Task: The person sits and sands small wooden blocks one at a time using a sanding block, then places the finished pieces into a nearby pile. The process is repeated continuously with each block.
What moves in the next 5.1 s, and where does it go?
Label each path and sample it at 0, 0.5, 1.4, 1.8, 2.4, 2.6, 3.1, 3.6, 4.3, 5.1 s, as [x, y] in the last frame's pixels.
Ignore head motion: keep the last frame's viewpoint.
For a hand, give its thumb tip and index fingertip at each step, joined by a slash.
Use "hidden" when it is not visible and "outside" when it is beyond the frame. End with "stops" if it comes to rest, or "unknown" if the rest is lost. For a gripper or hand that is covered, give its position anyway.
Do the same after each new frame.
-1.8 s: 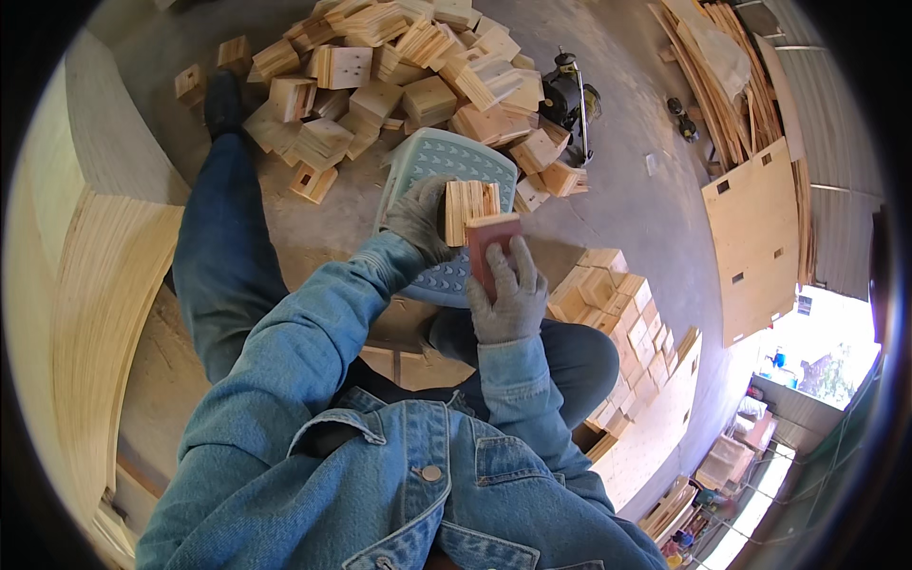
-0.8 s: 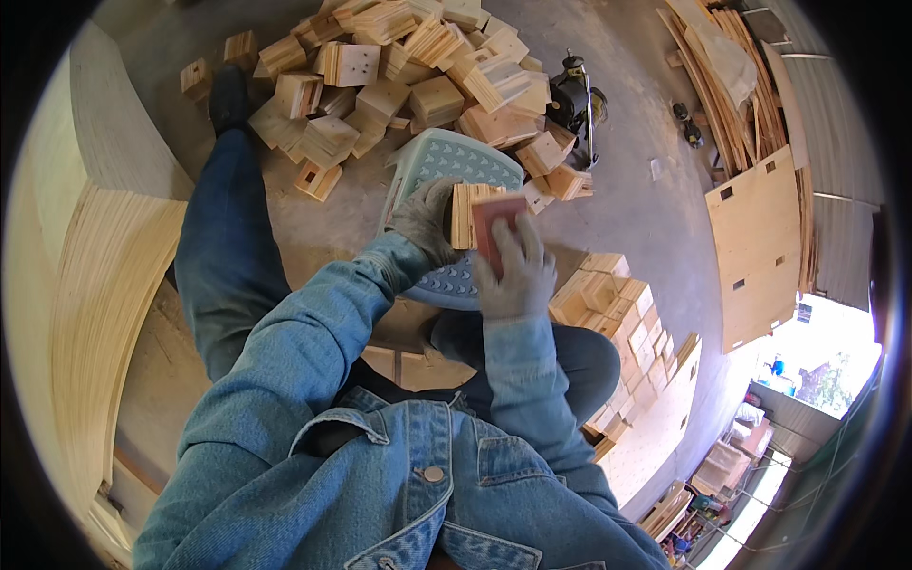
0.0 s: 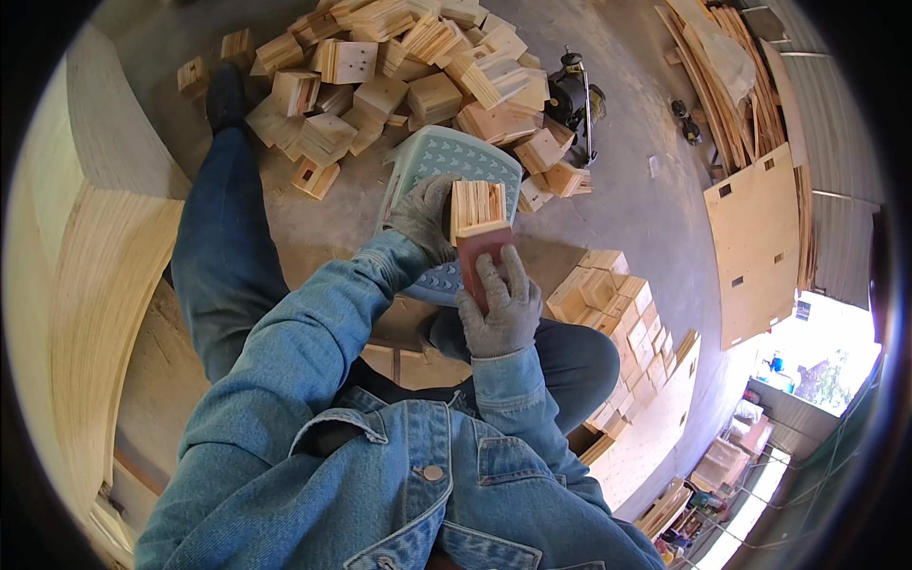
laminated wooden block: [477, 208] [462, 211] [463, 216] [478, 210] [475, 213] [476, 212] [474, 213] [473, 211] [461, 212] [468, 252]
reddish-brown sanding block: [487, 264] [484, 174] [481, 157] [486, 273] [514, 166] [515, 242] [512, 171] [595, 244] [578, 217] [537, 241]
left hand: [471, 241]/[461, 180] [460, 237]/[454, 177] [466, 234]/[458, 177] [470, 243]/[459, 177] [464, 245]/[457, 176] [467, 239]/[457, 176] [465, 237]/[457, 178] [462, 238]/[457, 176] [454, 238]/[437, 181] [472, 231]/[476, 221]
right hand: [466, 296]/[481, 257] [465, 211]/[482, 171] [464, 191]/[479, 153] [465, 304]/[479, 267] [493, 195]/[514, 160] [491, 269]/[515, 234] [495, 200]/[515, 164] [582, 250]/[608, 230] [563, 241]/[588, 217] [534, 266]/[543, 237]

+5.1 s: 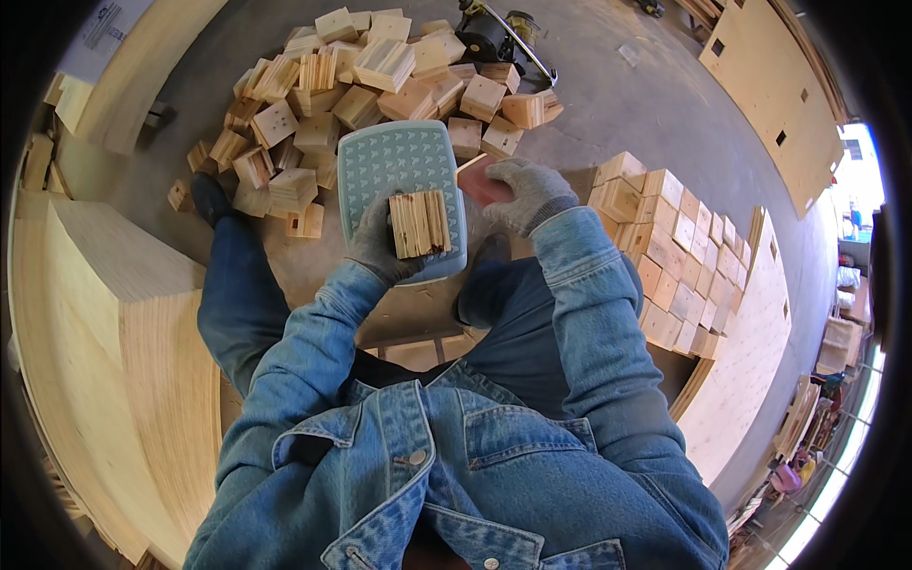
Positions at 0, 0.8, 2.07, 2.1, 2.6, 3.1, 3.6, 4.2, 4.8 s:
laminated wooden block: [419, 224] [405, 193] [404, 195] [404, 194] [403, 195] [410, 189] stops
reddish-brown sanding block: [484, 181] [440, 204] [406, 150] [410, 157] [419, 193] [448, 190] [412, 131] [451, 202] [446, 158]
left hand: [401, 204]/[422, 192] [416, 220]/[378, 172] stops
right hand: [493, 207]/[492, 174] [447, 249]/[443, 197] [402, 184]/[404, 143] [407, 193]/[409, 151] [417, 228]/[412, 185] [441, 223]/[446, 177] [412, 165]/[413, 126] [443, 238]/[445, 198] [437, 191]/[449, 150]

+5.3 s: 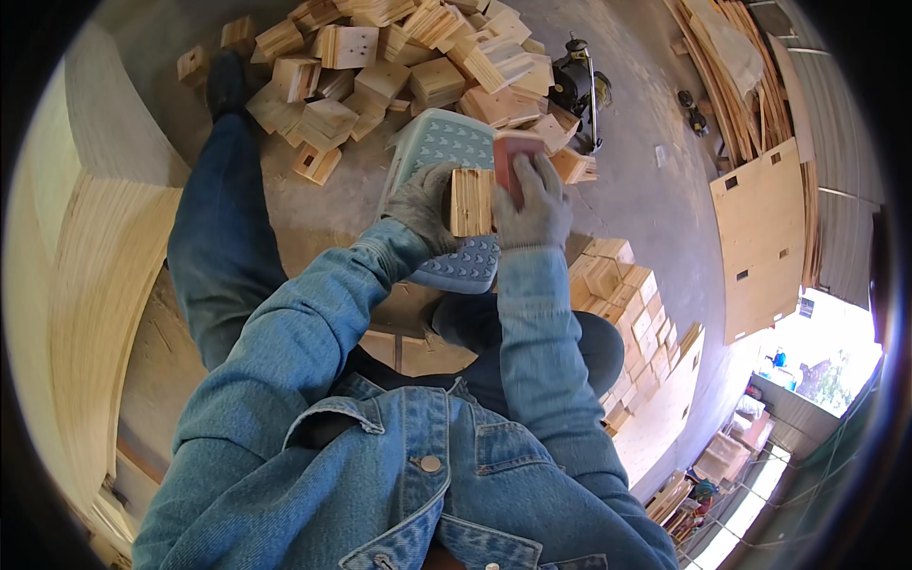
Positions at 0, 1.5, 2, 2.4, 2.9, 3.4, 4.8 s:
reddish-brown sanding block: [519, 167] [498, 244] [487, 155] [493, 247] [486, 142] [503, 248] [507, 222]
right hand: [497, 194]/[520, 159] [473, 274]/[494, 239] [461, 185]/[479, 150] [465, 277]/[484, 242] [463, 172]/[484, 137] [476, 279]/[496, 244] [498, 234]/[526, 216]

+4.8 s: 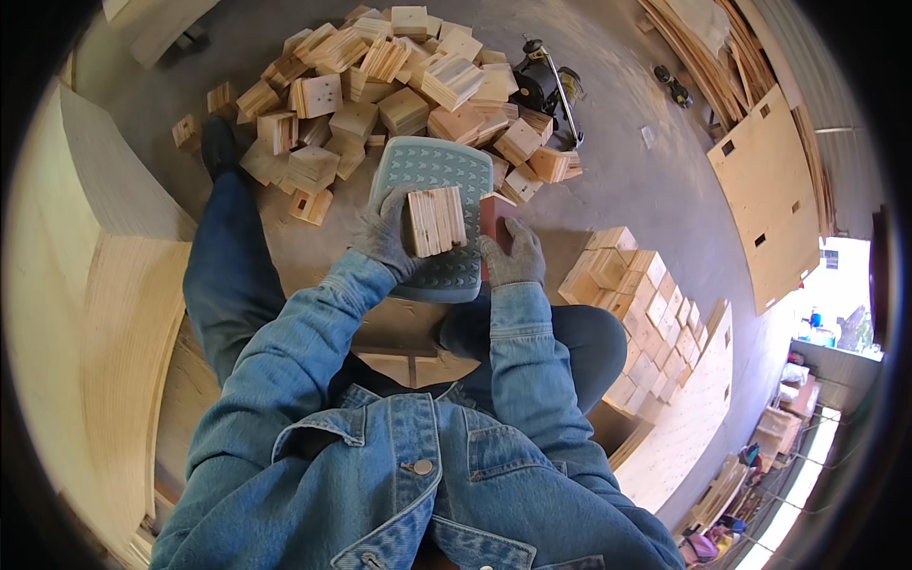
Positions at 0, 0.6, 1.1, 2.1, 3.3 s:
laminated wooden block: [435, 221] [425, 231] [328, 217] [405, 240] [565, 299]
reddish-brown sanding block: [496, 231] [455, 229] [415, 210] hidden [392, 239]
left hand: [431, 246]/[413, 188] [410, 251]/[419, 198] [342, 249]/[325, 203] [388, 238]/[379, 210] [308, 220]/[316, 208]
right hand: [483, 243]/[509, 221] [468, 227]/[473, 215] [431, 239]/[443, 223] [408, 298]/[456, 221] [558, 301]/[556, 299]

